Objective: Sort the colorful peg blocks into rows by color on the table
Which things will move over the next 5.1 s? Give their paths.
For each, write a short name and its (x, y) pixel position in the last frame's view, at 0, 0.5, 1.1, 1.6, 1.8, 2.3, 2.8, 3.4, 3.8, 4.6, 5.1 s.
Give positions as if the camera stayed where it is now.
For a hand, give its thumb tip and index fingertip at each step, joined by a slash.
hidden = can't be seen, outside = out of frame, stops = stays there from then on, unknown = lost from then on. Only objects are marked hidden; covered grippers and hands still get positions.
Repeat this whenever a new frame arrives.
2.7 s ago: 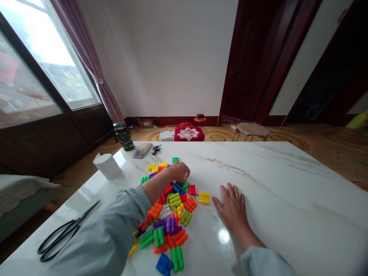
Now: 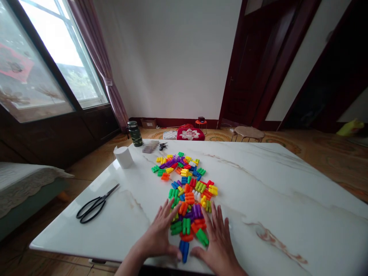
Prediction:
pile of colorful peg blocks: (186, 196) (192, 190) (191, 191) (193, 191) (194, 192) (194, 195) (195, 193) (197, 194) (195, 195) stops
left hand: (182, 248)/(181, 201) (198, 229)/(194, 197) (185, 155)/(179, 152) (200, 165)/(199, 163) (198, 168)/(198, 166) (176, 167)/(170, 164) (189, 159)/(187, 163) (200, 160)/(197, 158) (194, 156)/(192, 156) (175, 187)/(165, 179) (178, 190)/(171, 180)
right hand: (193, 245)/(203, 208) (219, 196)/(221, 184) (220, 192)/(220, 184) (218, 192)/(220, 183) (218, 192)/(220, 183) (218, 192)/(220, 184) (218, 193)/(220, 184) (218, 192)/(220, 184) (218, 192)/(220, 184) (226, 177)/(228, 173) (202, 166)/(207, 161)

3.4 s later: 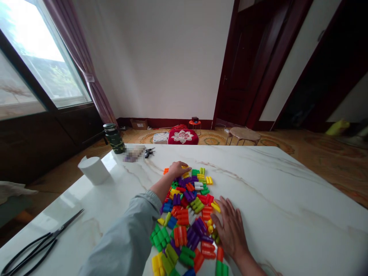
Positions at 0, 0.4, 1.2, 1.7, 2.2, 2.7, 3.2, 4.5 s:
pile of colorful peg blocks: (187, 215) (184, 220) (186, 220) (186, 222) (187, 219) (188, 221) (187, 221) (181, 235)
left hand: (191, 169)/(187, 167) (183, 167)/(181, 166) (158, 210)/(147, 197) (162, 213)/(154, 198) (159, 214)/(159, 202) (159, 214)/(159, 202) (159, 214)/(159, 202) (174, 210)/(178, 205)
right hand: (213, 214)/(215, 201) (213, 214)/(215, 201) (223, 194)/(224, 186) (193, 178)/(199, 171) (196, 179)/(201, 173) (193, 185)/(200, 175) (194, 187)/(199, 177) (179, 222)/(181, 211)

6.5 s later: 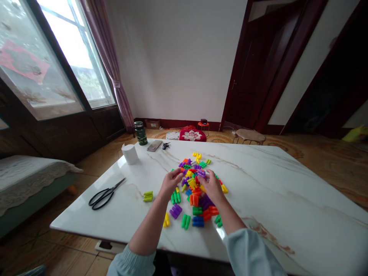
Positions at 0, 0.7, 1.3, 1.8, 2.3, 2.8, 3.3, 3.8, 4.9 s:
pile of colorful peg blocks: (194, 192) (193, 191) (194, 187) (195, 184) (197, 186) (194, 187) (193, 187) (195, 187) (191, 187)
left hand: (183, 173)/(181, 171) (175, 216)/(164, 188) (187, 224)/(189, 203) (190, 216)/(195, 213) (190, 190)/(186, 176) (187, 204)/(181, 185) (178, 174)/(181, 167) (185, 178)/(187, 170) (193, 193)/(189, 179)
right hand: (200, 176)/(204, 171) (204, 217)/(215, 192) (201, 217)/(197, 204) (201, 210)/(196, 211) (217, 183)/(220, 177) (212, 183)/(214, 178) (209, 185)/(211, 180) stops

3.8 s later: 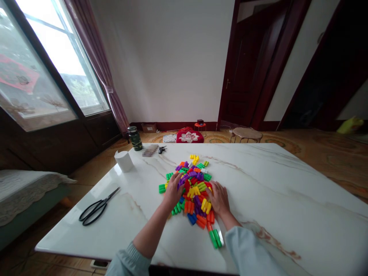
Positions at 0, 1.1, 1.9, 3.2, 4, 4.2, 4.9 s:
pile of colorful peg blocks: (193, 192) (189, 192) (190, 192) (186, 194) stops
left hand: (182, 183)/(184, 174) (191, 199)/(186, 184) (187, 198)/(186, 187) stops

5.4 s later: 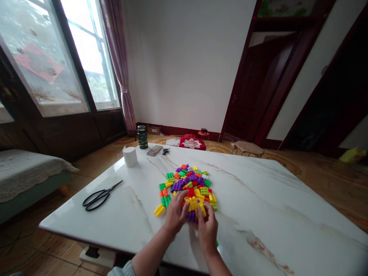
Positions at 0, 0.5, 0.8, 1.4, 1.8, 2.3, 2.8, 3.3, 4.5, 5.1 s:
left hand: (189, 203)/(189, 193) (179, 200)/(180, 200) (187, 205)/(188, 202) (185, 185)/(183, 175) (171, 221)/(167, 205) (183, 226)/(180, 211) (185, 227)/(186, 215) (187, 224)/(188, 215) (185, 190)/(187, 181) (207, 249)/(212, 232)
right hand: (200, 208)/(201, 205) (200, 212)/(201, 208) (198, 213)/(199, 207) (203, 190)/(204, 186) (202, 233)/(208, 219) (198, 227)/(200, 215) (194, 228)/(196, 214) (196, 224)/(192, 217) (197, 181)/(199, 179) (217, 204)/(213, 210)

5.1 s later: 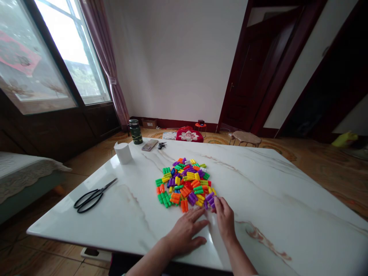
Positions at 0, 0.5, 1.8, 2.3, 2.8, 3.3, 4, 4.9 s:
red three-peg block: hidden hidden (216, 173) (207, 165) (210, 166) stops
left hand: (206, 243)/(211, 226) (187, 204)/(183, 183) (185, 207)/(185, 188) (184, 207)/(186, 187) (186, 208)/(185, 188) (185, 207)/(186, 188) (185, 207)/(186, 188) (187, 208)/(185, 185)
right hand: (215, 198)/(212, 203) (194, 194)/(192, 188) (218, 175)/(218, 173) (209, 166)/(208, 164) (212, 168)/(212, 164) (216, 168)/(213, 165) (215, 176)/(214, 174) (196, 183)/(192, 179)

